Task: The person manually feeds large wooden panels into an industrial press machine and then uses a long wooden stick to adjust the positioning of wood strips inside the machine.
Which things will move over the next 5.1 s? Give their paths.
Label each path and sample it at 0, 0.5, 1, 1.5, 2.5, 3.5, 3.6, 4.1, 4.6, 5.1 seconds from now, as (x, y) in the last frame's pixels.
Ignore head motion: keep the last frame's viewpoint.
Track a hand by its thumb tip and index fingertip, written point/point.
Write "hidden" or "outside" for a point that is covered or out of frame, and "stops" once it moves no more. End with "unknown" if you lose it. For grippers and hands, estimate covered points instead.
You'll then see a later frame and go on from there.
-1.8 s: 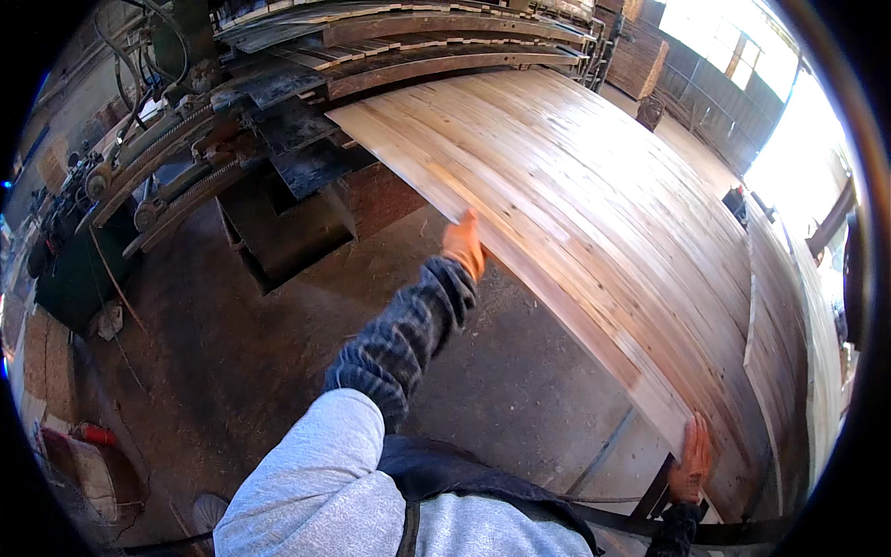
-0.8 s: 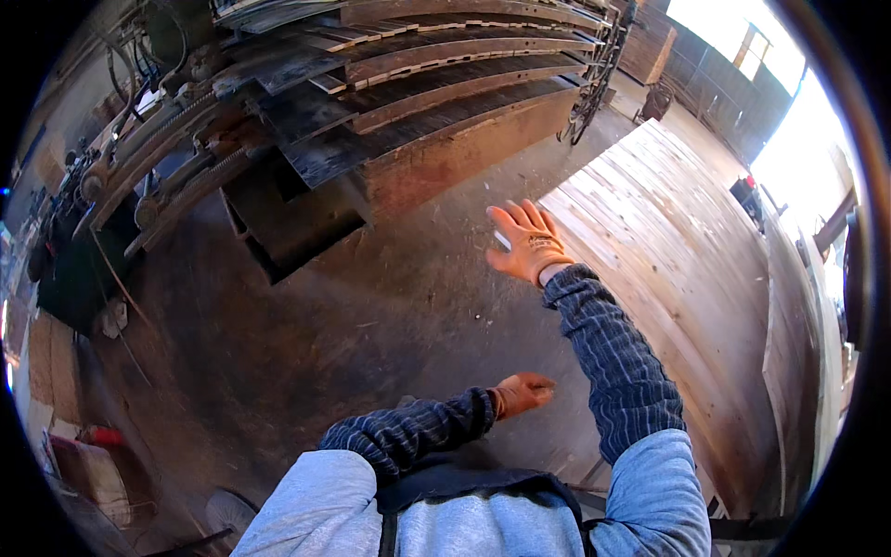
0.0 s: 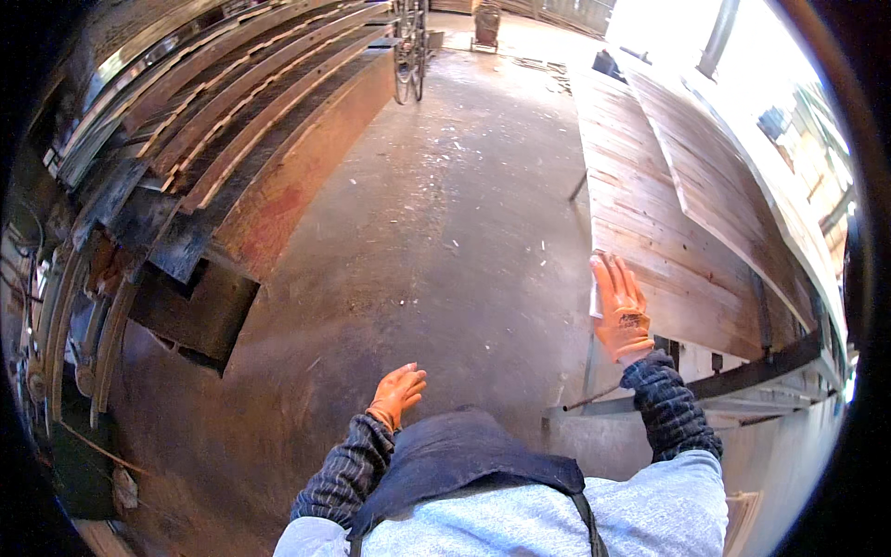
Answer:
large laminated wooden panel: (647, 223) (697, 254) (687, 233) (664, 190) (616, 133) (616, 133) (616, 133) (616, 133) (616, 133) (667, 210)
left hand: (411, 372)/(418, 366) (456, 366)/(456, 361) (429, 367)/(425, 364) (370, 360)/(361, 350) (170, 187)/(167, 183) (202, 164)/(196, 168) (212, 163)/(206, 156) (405, 328)/(394, 316) (450, 340)/(442, 329) (414, 350)/(403, 341)
right hand: (602, 311)/(597, 261) (671, 340)/(677, 295) (670, 303)/(663, 273) (652, 260)/(649, 234) (482, 312)/(489, 291) (480, 313)/(487, 294) (484, 316)/(491, 298) (537, 344)/(541, 324) (647, 292)/(663, 258) (666, 292)/(674, 250)

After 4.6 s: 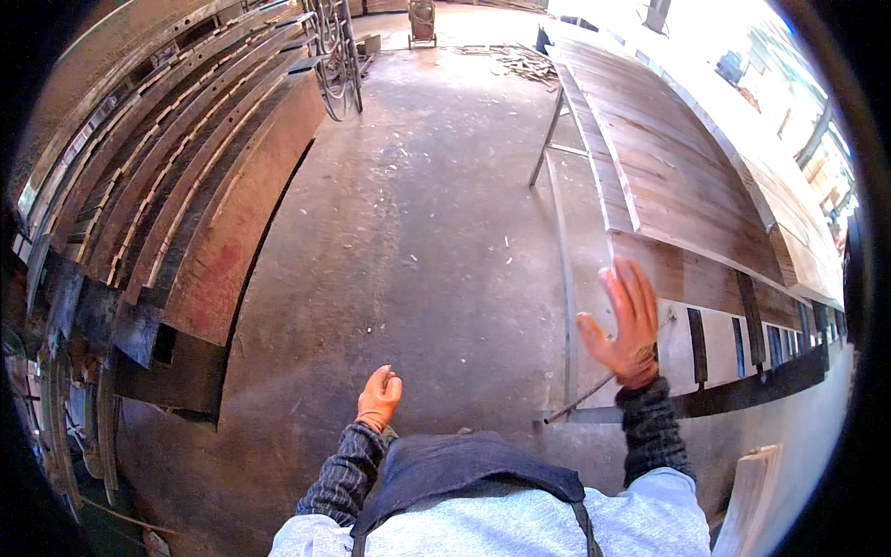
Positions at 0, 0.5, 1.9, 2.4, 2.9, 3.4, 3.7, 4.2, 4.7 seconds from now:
large laminated wooden panel: (615, 209) (621, 196) (588, 197) stops
left hand: (397, 380)/(389, 368) (364, 394)/(354, 385) (336, 473)/(330, 470) (360, 508)/(363, 504) (345, 490)/(346, 484) (339, 480)/(340, 478) (314, 477)/(330, 481) (321, 481)/(327, 481) (327, 503)/(309, 494)
right hand: (597, 314)/(611, 273) (633, 294)/(636, 245) (472, 346)/(472, 315) (503, 390)/(510, 384) (488, 389)/(493, 383) (497, 394)/(502, 389) (490, 394)/(495, 387) (486, 400)/(492, 394) (408, 363)/(408, 363)

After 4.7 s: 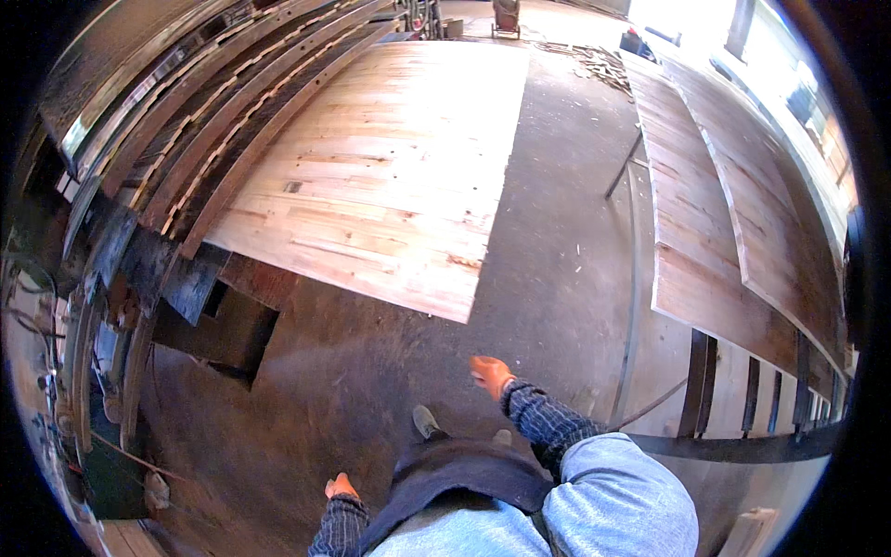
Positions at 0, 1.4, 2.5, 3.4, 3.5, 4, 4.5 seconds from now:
large laminated wooden panel: (376, 164) (495, 217) (420, 179) (422, 183) (422, 183) (448, 194) (473, 204)
left hand: (356, 487)/(339, 475) (352, 481)/(345, 469) (363, 512)/(360, 510) (296, 341)/(308, 341) (288, 321)/(306, 318) (278, 279)/(297, 268) (403, 310)/(412, 305)
right hand: (472, 361)/(469, 361) (613, 359)/(620, 354) (274, 289)/(263, 268) (474, 350)/(439, 330) (493, 355)/(461, 337) (611, 378)/(601, 361) (594, 391)/(605, 353)

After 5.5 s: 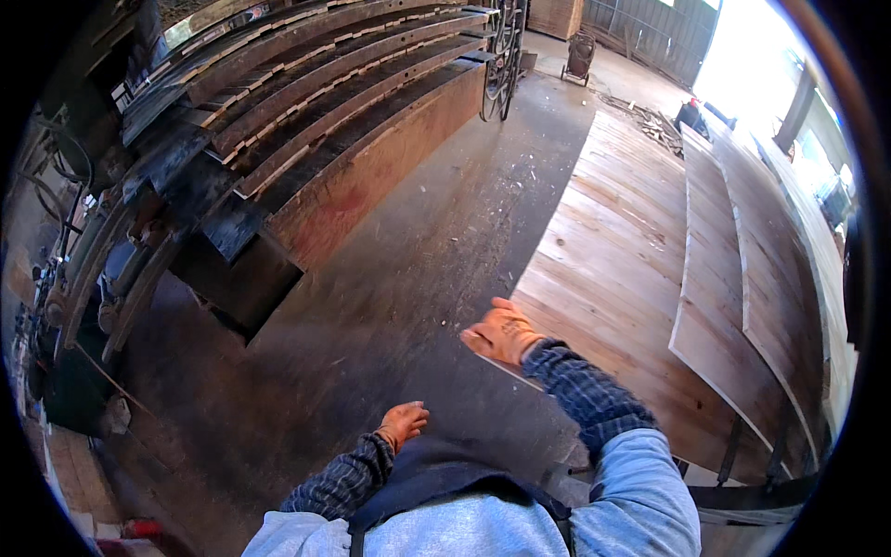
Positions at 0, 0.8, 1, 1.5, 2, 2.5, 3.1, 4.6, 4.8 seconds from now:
large laminated wooden panel: (626, 272) (669, 354) (675, 365) (648, 311) hidden hidden hidden hidden hidden
left hand: (422, 407)/(423, 405) (414, 421)/(415, 418) (413, 415)/(415, 412) (334, 441)/(341, 441) outside outside (214, 545)/(219, 542) (123, 405)/(128, 407) (114, 380)/(116, 384)
right hand: (468, 339)/(481, 339) (607, 410)/(620, 410) (615, 412)/(627, 415) (600, 403)/(605, 391) (430, 407)/(435, 403) (320, 500)/(328, 493) (229, 433)/(236, 428) (120, 317)/(126, 317) (128, 327)/(133, 327)

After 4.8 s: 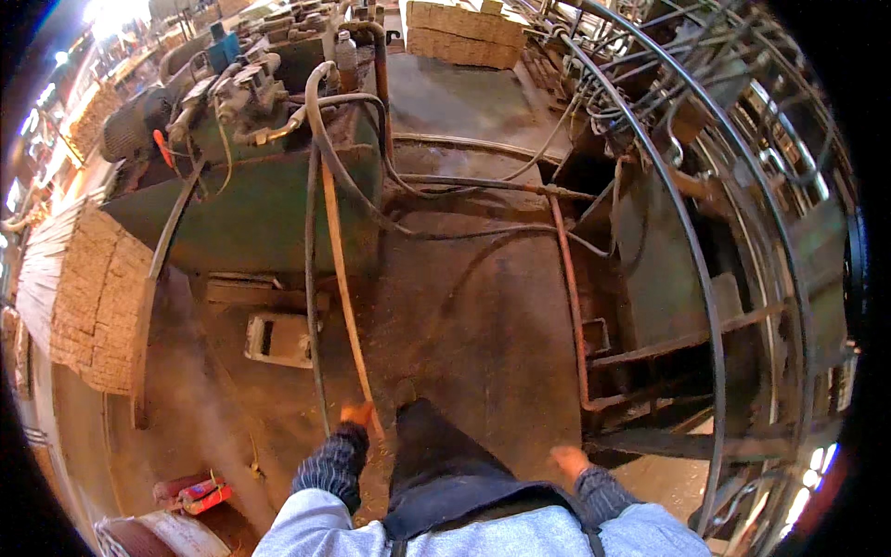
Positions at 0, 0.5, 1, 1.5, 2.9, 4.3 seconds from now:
long wooden stick: (344, 299) (340, 312) (273, 216) (441, 190) (669, 277) outside
left hand: (367, 399)/(358, 396) (352, 295)/(351, 300) (315, 182)/(321, 174) (200, 171)/(215, 158) (656, 269)/(671, 254) outside
right hand: (549, 462)/(549, 458) (541, 412)/(536, 413) (437, 331)/(439, 329) (498, 171)/(479, 147) (720, 264)/(711, 256) outside

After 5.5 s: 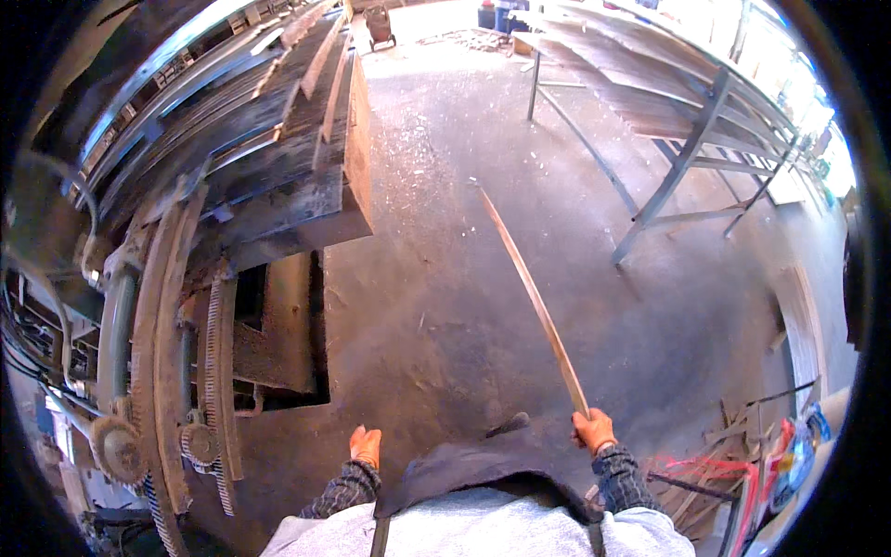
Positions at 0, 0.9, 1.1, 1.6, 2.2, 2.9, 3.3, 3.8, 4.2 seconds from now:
long wooden stick: (540, 306) (477, 86) (457, 67) (423, 40) (401, 41) (382, 45) (350, 28) (349, 8) (358, 1)
left hand: (378, 433)/(373, 431) (411, 175)/(396, 184) (428, 172)/(415, 186) (434, 178)/(434, 184) (397, 41)/(391, 49) (384, 30)/(380, 33) (390, 13)/(379, 18) (422, 43)/(418, 52) (427, 50)/(423, 61)
right hand: (577, 413)/(579, 420) (517, 118)/(515, 128) (500, 93)/(497, 102) (472, 57)/(470, 63) (452, 39)/(454, 43) (434, 32)/(429, 33) (395, 11)/(386, 11) (370, 4)/(361, 5) outside/(367, 1)

